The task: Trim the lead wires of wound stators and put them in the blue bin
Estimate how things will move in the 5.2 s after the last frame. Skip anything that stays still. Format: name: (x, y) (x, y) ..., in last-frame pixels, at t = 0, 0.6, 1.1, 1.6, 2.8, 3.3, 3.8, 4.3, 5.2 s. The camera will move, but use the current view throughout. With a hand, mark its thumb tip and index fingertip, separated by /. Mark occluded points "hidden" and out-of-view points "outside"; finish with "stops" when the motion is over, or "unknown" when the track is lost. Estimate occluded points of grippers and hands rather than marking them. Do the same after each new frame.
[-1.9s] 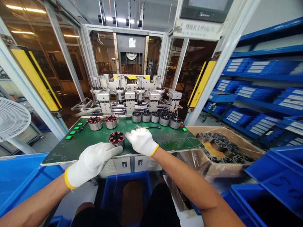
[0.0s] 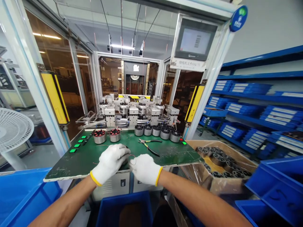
copper-wound stator: (124, 158) (124, 153) (125, 155) (122, 154) (120, 153) (121, 154) (121, 156) (121, 157) (122, 158)
left hand: (127, 154)/(129, 152) (127, 158)/(129, 154) (127, 156)/(129, 156) (125, 160)/(124, 143) (124, 159)/(124, 145) (122, 160)/(125, 146) (119, 165)/(128, 148) (130, 151)/(125, 138) (123, 161)/(128, 150)
right hand: (134, 167)/(133, 167) (137, 158)/(137, 158) (129, 161)/(133, 164) unknown

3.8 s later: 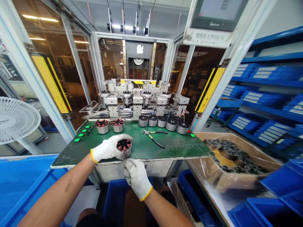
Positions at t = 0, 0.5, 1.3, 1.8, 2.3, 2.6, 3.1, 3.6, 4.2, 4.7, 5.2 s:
left hand: (122, 157)/(131, 140) (133, 144)/(128, 129) (126, 153)/(132, 142) (124, 153)/(132, 145) (130, 140)/(133, 138) (130, 147)/(131, 137) (134, 149)/(136, 139) (134, 149)/(136, 141) (133, 147)/(133, 139) (127, 160)/(134, 156) (124, 158)/(131, 156)
right hand: (126, 160)/(123, 168) (137, 187)/(136, 195) (134, 154)/(133, 150) (143, 138)/(144, 140) (126, 150)/(126, 143) (139, 159)/(137, 147) (136, 158)/(136, 160) (141, 141)/(137, 142) (140, 150)/(136, 146) (139, 150)/(135, 146) (137, 146)/(136, 145)

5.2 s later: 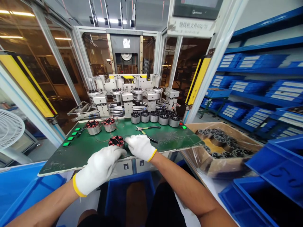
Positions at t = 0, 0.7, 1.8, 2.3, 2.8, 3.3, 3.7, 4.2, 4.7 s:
copper-wound stator: (116, 143) (118, 144) (118, 149) (119, 144) (116, 144) (117, 145) (117, 146) stops
left hand: (115, 157)/(123, 153) (118, 148)/(121, 145) (121, 146)/(124, 144) (122, 146)/(124, 144) (118, 151)/(115, 133) (121, 149)/(117, 136) (121, 150)/(118, 136) (120, 150)/(118, 136) (116, 154)/(120, 138)
right hand: (130, 144)/(128, 142) (127, 161)/(127, 159) (125, 148)/(127, 146) (129, 150)/(131, 150) unknown

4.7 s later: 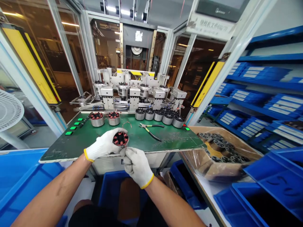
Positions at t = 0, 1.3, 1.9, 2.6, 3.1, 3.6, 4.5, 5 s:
right hand: (126, 148)/(123, 154) (143, 145)/(140, 143) (183, 128)/(186, 121) (182, 127)/(187, 121) (183, 127)/(187, 121) (182, 127)/(186, 121) (184, 127)/(187, 122) (149, 136)/(151, 124)

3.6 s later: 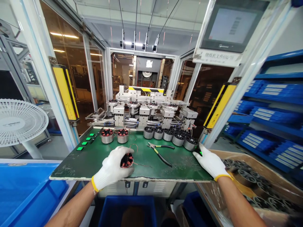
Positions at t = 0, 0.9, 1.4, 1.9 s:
copper-wound stator: (127, 161) (126, 161) (125, 161) (130, 153)
green-and-black wire cutters: (158, 150) (158, 150) (158, 150) (164, 154)
left hand: (128, 167)/(132, 152) (128, 167)/(132, 153) (126, 167)/(131, 152) (129, 158)/(135, 146)
right hand: (195, 151)/(199, 144) (196, 151)/(200, 145) (157, 160)/(159, 145) (174, 163)/(162, 146)

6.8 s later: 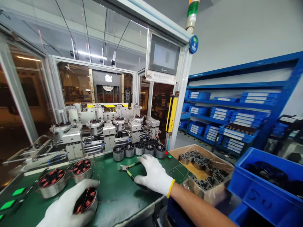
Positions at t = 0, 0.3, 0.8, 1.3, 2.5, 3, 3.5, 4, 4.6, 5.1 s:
copper-wound stator: hidden (84, 202) (81, 215) (79, 222) (83, 219) (84, 219) outside (90, 225) (86, 215) (86, 215)
green-and-black wire cutters: (129, 170) (132, 187) stops
right hand: (140, 178)/(141, 159) (176, 164)/(174, 154) (178, 160)/(179, 154) outside (97, 213)/(100, 203) outside outside (112, 210)/(107, 200) (109, 211)/(103, 199) (109, 209)/(103, 197)

